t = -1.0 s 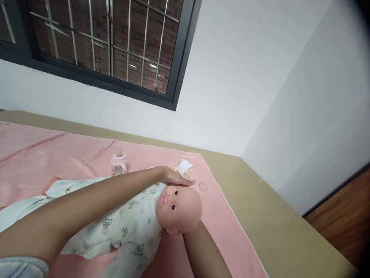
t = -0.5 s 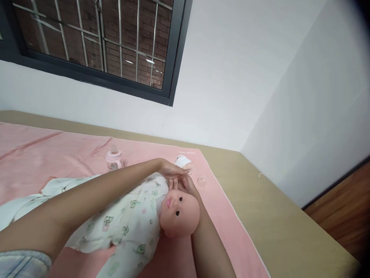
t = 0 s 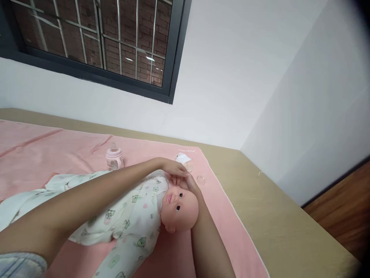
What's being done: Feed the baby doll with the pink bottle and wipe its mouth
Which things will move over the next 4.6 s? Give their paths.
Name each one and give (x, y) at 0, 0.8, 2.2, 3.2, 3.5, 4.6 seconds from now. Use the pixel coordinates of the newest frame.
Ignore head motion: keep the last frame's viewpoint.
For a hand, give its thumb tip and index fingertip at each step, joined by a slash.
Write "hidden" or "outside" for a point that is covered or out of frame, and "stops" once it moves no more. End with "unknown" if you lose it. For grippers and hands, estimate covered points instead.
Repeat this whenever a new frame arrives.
baby doll in printed onesie: (120, 212) (107, 196) stops
white tissue: (183, 158) (183, 158) (161, 186) (149, 169) (158, 189) (165, 199)
left hand: (191, 176)/(185, 182) (160, 170)/(159, 173) (149, 196)/(158, 182) (150, 169)/(148, 172) (161, 189)/(150, 191) (159, 197)/(152, 198)

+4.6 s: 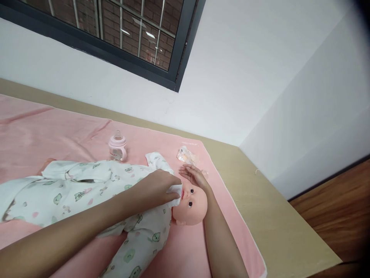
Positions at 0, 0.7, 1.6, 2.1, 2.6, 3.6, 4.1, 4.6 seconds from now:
white tissue: (176, 193) (176, 189) (180, 183) (180, 183) (181, 191) (178, 189) (178, 193) (178, 192)
left hand: (172, 192)/(166, 193) (171, 187)/(166, 190) (170, 183)/(180, 190) (173, 184)/(178, 189) (173, 190)/(179, 195) (171, 188)/(171, 194) (171, 196)/(166, 193) (172, 194)/(166, 191)

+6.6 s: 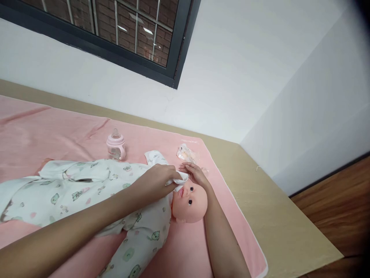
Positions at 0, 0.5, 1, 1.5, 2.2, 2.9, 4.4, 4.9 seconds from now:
pink baby bottle: (116, 146) (116, 146) (116, 146) (116, 146) (116, 146) (116, 146) (117, 147) (118, 134)
clear bottle cap: (205, 171) (205, 171) (205, 171) hidden hidden hidden (208, 170) (208, 162)
white tissue: (180, 180) (180, 188) (180, 180) (160, 157) (194, 161) (189, 153) stops
left hand: (175, 182)/(177, 188) (179, 188)/(176, 196) (176, 183)/(178, 188) (158, 161)/(160, 164) (134, 136)/(137, 137) (107, 121)/(108, 124) (118, 151)/(118, 138) (123, 139)/(124, 127)
right hand: (186, 166)/(184, 164) (186, 165)/(184, 165) (186, 166)/(184, 165) (188, 161)/(186, 166) (197, 159)/(197, 159) (193, 152)/(192, 148) (201, 174)/(207, 162) (201, 163)/(206, 155)

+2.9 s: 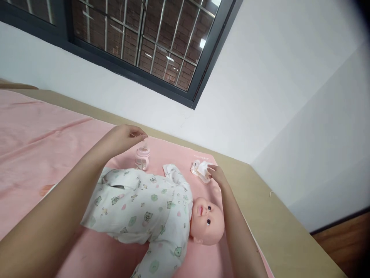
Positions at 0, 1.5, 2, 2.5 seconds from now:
pink baby bottle: (143, 157) (144, 158) (151, 148) (193, 184)
clear bottle cap: hidden (221, 189) (222, 181) (235, 175)
left hand: (147, 138)/(146, 139) (144, 161)/(145, 149) (154, 153)/(155, 142) (192, 196)/(205, 169)
right hand: (208, 169)/(207, 165) (215, 193)/(220, 181) (216, 181)/(221, 174) (227, 185)/(244, 163)

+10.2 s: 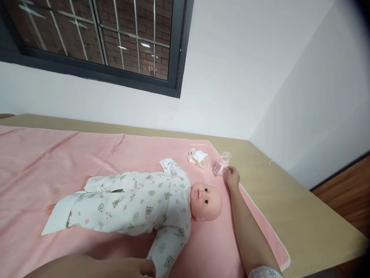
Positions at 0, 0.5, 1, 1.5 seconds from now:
pink baby bottle: (221, 164) (221, 164) (222, 164) (206, 159)
clear bottle cap: (225, 158) (226, 158) (226, 158) (221, 148)
right hand: (228, 169)/(227, 167) (223, 160)/(235, 151) (220, 162)/(233, 152) (211, 156)/(231, 136)

